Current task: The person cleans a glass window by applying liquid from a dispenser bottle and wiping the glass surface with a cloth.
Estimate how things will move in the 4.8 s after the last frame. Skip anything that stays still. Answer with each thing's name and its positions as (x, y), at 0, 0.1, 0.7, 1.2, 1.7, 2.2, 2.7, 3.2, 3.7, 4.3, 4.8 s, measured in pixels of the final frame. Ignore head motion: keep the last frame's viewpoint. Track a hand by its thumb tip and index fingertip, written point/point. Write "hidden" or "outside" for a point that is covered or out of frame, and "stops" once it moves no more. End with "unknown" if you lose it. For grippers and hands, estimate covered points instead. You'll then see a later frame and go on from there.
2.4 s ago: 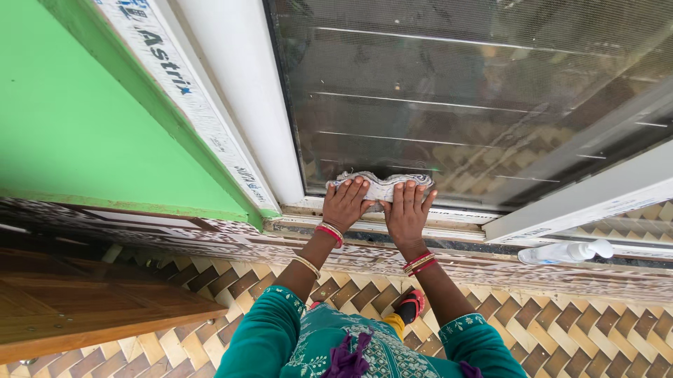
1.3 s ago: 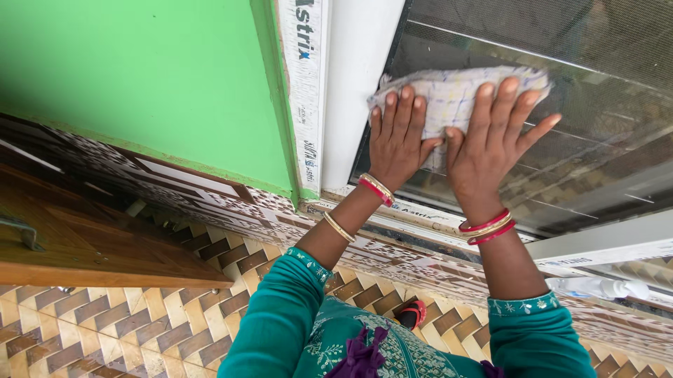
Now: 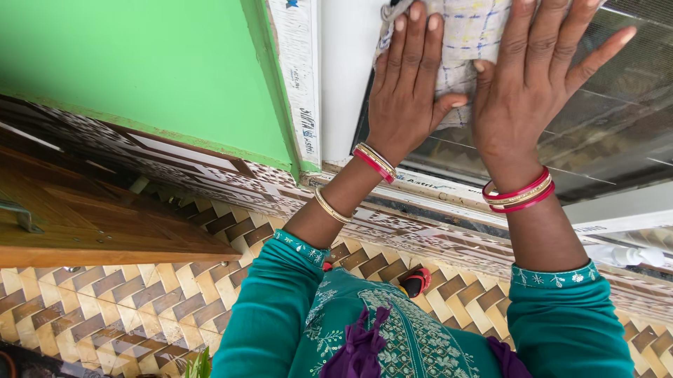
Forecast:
white checked cloth: (463, 40) (465, 49) (388, 179) (427, 125) (414, 159) (430, 172) (485, 145) (457, 190) (604, 128) (519, 197) (552, 193)
left hand: (461, 104)/(425, 39) (457, 111)/(427, 43) (391, 201)/(372, 171) (416, 159)/(399, 118) (408, 180)/(393, 145) (415, 188)/(412, 159) (462, 165)/(463, 130) (440, 201)/(448, 180) (549, 157)/(572, 117) (489, 210)/(509, 186) (515, 208)/(539, 185)
right hand: (477, 62)/(519, 5) (478, 71)/(523, 19) (398, 193)/(399, 173) (439, 144)/(457, 122) (427, 169)/(438, 151) (441, 186)/(456, 171) (496, 165)/(526, 146) (458, 203)/(481, 191) (597, 157)/outside (519, 205)/(558, 198) (553, 206)/(595, 199)

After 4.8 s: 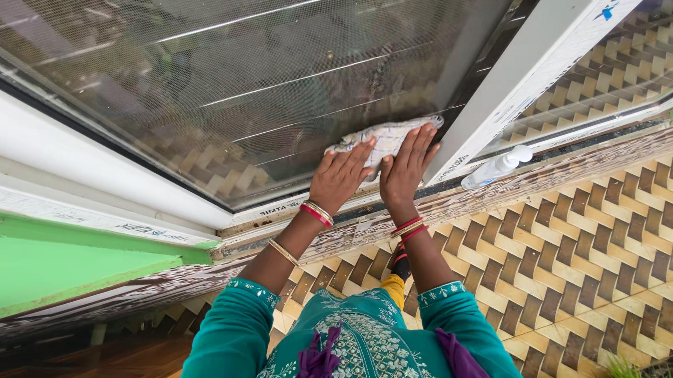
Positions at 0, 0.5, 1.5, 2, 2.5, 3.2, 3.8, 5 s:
white checked cloth: (385, 141) (401, 87) (395, 168) (271, 207) (317, 191) (357, 183) (277, 208) (256, 211)
left hand: (371, 169)/(372, 139) (389, 131)/(380, 87) (388, 210)/(383, 169) (277, 234)/(250, 207) (332, 225)/(303, 190) (365, 222)/(345, 185) (293, 232)/(260, 208) (265, 232)/(234, 211)
right hand: (388, 153)/(416, 127) (405, 109)/(445, 70) (395, 176)/(418, 159) (281, 220)/(289, 196) (325, 203)/(337, 181) (366, 191)/(379, 171) (299, 223)/(294, 200) (277, 222)/(275, 199)

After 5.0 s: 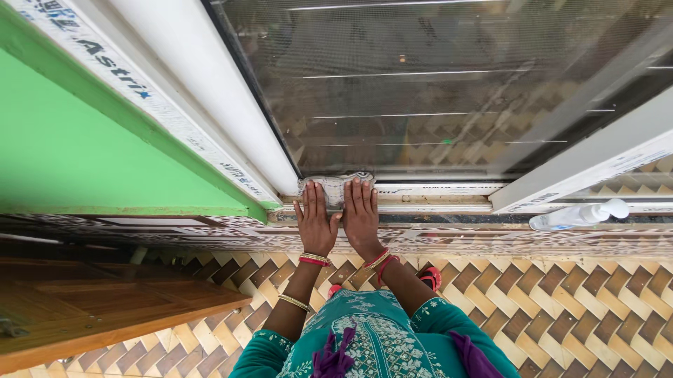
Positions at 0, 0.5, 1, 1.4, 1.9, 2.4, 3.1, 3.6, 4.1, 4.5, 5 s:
white checked cloth: (334, 189) (316, 142) (330, 188) (383, 196) (486, 185) outside outside (469, 134) (466, 14) (396, 146) (382, 26)
left hand: (340, 211)/(315, 184) (331, 176)/(291, 131) (342, 210)/(309, 182) (391, 228)/(365, 191) (492, 226)/(483, 179) (668, 139)/(664, 15) outside (459, 181)/(446, 123) (460, 98)/outside (397, 178)/(377, 136) (389, 96)/(334, 14)
right hand: (348, 205)/(353, 183) (332, 160)/(333, 133) (343, 198)/(343, 176) (393, 208)/(404, 188) (487, 200)/(518, 182) outside outside (476, 150)/(517, 122) (477, 56)/outside (406, 159)/(427, 132) (400, 53)/outside

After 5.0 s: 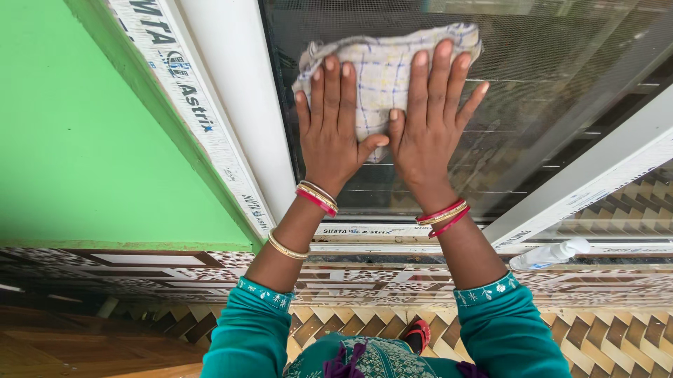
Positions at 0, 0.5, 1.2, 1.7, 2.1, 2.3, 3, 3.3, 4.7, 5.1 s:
white checked cloth: (384, 82) (347, 90) (337, 214) (400, 108) (407, 226) (437, 213) (476, 235) (463, 245) (468, 263) (498, 265)
left hand: (388, 138)/(345, 70) (368, 144)/(316, 76) (349, 239)/(319, 207) (398, 162)/(361, 106) (401, 250)/(391, 216) (422, 236)/(416, 201) (455, 269)/(455, 228) (440, 281)/(439, 241) (455, 289)/(441, 254) (477, 291)/(457, 258)
right hand: (398, 105)/(423, 60) (366, 110)/(389, 66) (352, 220)/(352, 201) (413, 134)/(438, 95) (414, 230)/(426, 218) (442, 216)/(454, 202) (462, 243)/(487, 232) (454, 253)/(472, 238) (458, 276)/(460, 253) (484, 281)/(482, 259)

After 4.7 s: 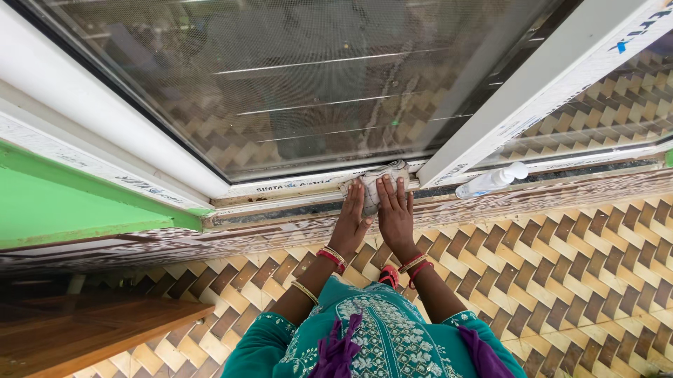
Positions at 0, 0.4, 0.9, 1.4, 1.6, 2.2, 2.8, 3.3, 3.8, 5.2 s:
white checked cloth: (373, 187) (378, 184) (192, 196) stops
clear pump dispenser bottle: (488, 183) (488, 183) (488, 183) (460, 172) (462, 184) (436, 187) outside outside outside (471, 52)
left hand: (373, 218)/(360, 185) (395, 216)/(374, 186) (446, 231)/(435, 198) (459, 205)/(451, 171) (456, 202)/(453, 171) (429, 188)/(427, 158) (329, 119)/(309, 71) (321, 118)/(300, 71) (324, 113)/(303, 67) (323, 110)/(305, 67)
right hand: (383, 205)/(381, 182) (406, 205)/(401, 183) (449, 220)/(452, 201) (462, 182)/(486, 166) (461, 192)/(479, 176) (435, 188)/(475, 133) outside outside outside (456, 40)/outside

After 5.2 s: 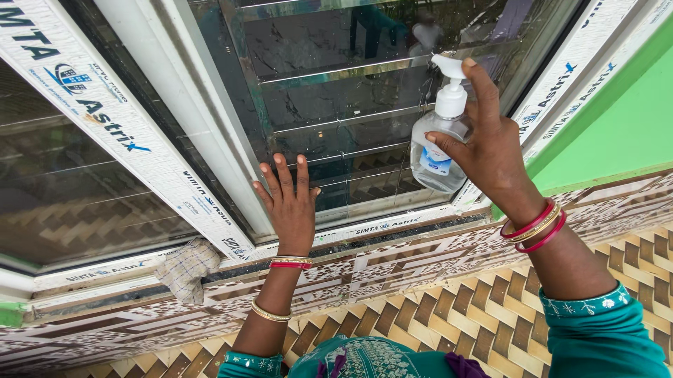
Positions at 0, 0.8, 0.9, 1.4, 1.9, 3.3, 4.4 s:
clear pump dispenser bottle: (443, 140) (368, 208) (366, 221) (411, 217) (464, 218) (520, 224) (504, 217)
left hand: (318, 189)/(300, 157) (308, 194)/(291, 168) (307, 195)/(290, 168) (311, 194)/(292, 169) (318, 195)/(298, 169) (514, 235)/(515, 212) (501, 254)/(490, 226)
right hand: (428, 135)/(473, 63) (355, 213)/(365, 155) (354, 223)/(357, 173) (402, 214)/(426, 169) (459, 211)/(498, 172) (514, 235)/(538, 218) (503, 246)/(519, 230)

